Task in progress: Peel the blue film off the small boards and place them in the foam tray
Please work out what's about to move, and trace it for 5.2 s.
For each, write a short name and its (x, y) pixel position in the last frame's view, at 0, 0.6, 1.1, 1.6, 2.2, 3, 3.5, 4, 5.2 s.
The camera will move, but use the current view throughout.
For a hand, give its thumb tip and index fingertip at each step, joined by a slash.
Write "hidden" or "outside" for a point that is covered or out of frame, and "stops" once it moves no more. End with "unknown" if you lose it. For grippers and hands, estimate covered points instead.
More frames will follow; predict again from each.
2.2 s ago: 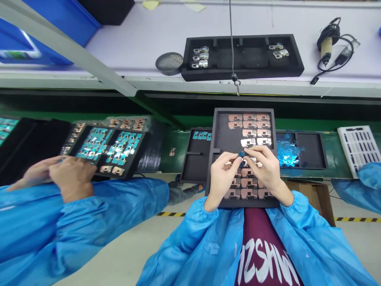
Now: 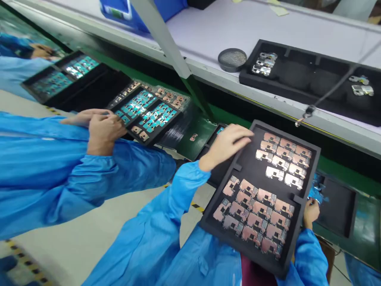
small copper and silver board: (221, 130) (226, 135) (235, 173) (267, 205) (271, 200) (259, 165) stops
small copper and silver board: (228, 136) (228, 136) (228, 136) (228, 136) (228, 136) (228, 136) (228, 136) (228, 136) (255, 189)
blue protective film: hidden hidden (235, 173) (265, 204) (271, 214) (321, 211) hidden hidden hidden
left hand: (244, 141)/(249, 138) (232, 140)/(230, 137) (237, 183)/(235, 174) (269, 206)/(263, 207) (272, 208)/(270, 195) (260, 165)/(263, 166) (259, 166)/(265, 163) (227, 142)/(225, 139) (263, 213)/(259, 208)
right hand: (310, 199)/(307, 198) (310, 226)/(308, 224) (264, 197)/(269, 180) (274, 205)/(266, 198) (279, 212)/(273, 207) (325, 210)/(322, 208) (308, 202)/(310, 201) (319, 226)/(320, 227) (275, 210)/(266, 204)

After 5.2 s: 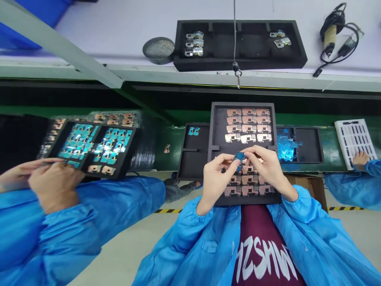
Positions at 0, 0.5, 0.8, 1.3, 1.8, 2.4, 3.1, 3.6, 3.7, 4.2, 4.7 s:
small copper and silver board: (240, 159) (242, 156) (244, 153) (229, 136) (219, 115) stops
small copper and silver board: (196, 131) (196, 131) (196, 131) (196, 131) (196, 131) (196, 131) (192, 129) (223, 158) (231, 159) (241, 155) (232, 147)
blue protective film: (239, 159) (245, 161) (247, 164) (253, 163) (290, 146) hidden hidden hidden hidden hidden hidden
blue protective film: hidden hidden hidden hidden hidden hidden hidden (220, 156) (230, 158) (244, 156) (240, 158)
left hand: (239, 161)/(237, 161) (245, 159)/(246, 155) (246, 160)/(245, 155) (230, 136)/(226, 133) (219, 115)/(219, 115) (182, 130)/(186, 130) (194, 127)/(194, 126) (223, 158)/(223, 158) (232, 160)/(234, 160) (245, 157)/(248, 154) (236, 151)/(236, 148)
right hand: (245, 154)/(240, 155) (251, 152)/(246, 148) (253, 155)/(248, 154) (260, 166)/(255, 168) (291, 145)/(290, 148) (286, 147)/(290, 146) (301, 169)/(304, 168) (230, 156)/(229, 145) (231, 155)/(234, 156) (250, 151)/(244, 151) (250, 164)/(245, 165)

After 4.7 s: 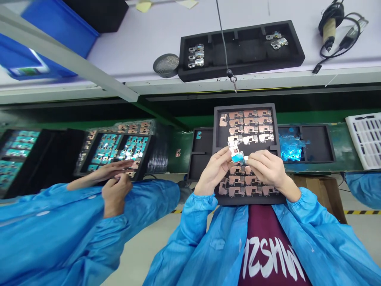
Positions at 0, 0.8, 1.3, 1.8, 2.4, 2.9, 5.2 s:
small copper and silver board: (234, 148) (222, 134) stops
small copper and silver board: (199, 135) (199, 135) (199, 135) (192, 134) (226, 158) (242, 161) hidden
blue protective film: (239, 158) (299, 146) hidden hidden hidden hidden hidden
blue protective film: hidden hidden hidden hidden (217, 159) (239, 164) hidden
left hand: (235, 151)/(237, 148) (220, 134)/(222, 136) (193, 142)/(195, 141) (201, 128)/(200, 129) (219, 160)/(220, 158) (238, 165)/(242, 164) (136, 147)/(135, 147)
right hand: (249, 163)/(244, 164) (298, 145)/(299, 149) unknown

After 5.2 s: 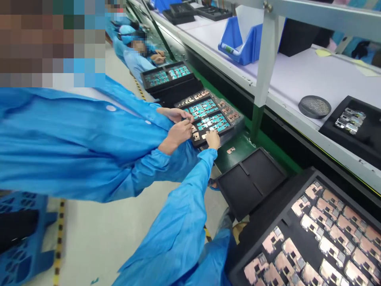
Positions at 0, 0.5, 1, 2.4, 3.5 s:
small copper and silver board: hidden hidden (299, 229) outside (310, 250)
blue protective film: hidden hidden (297, 228) outside outside

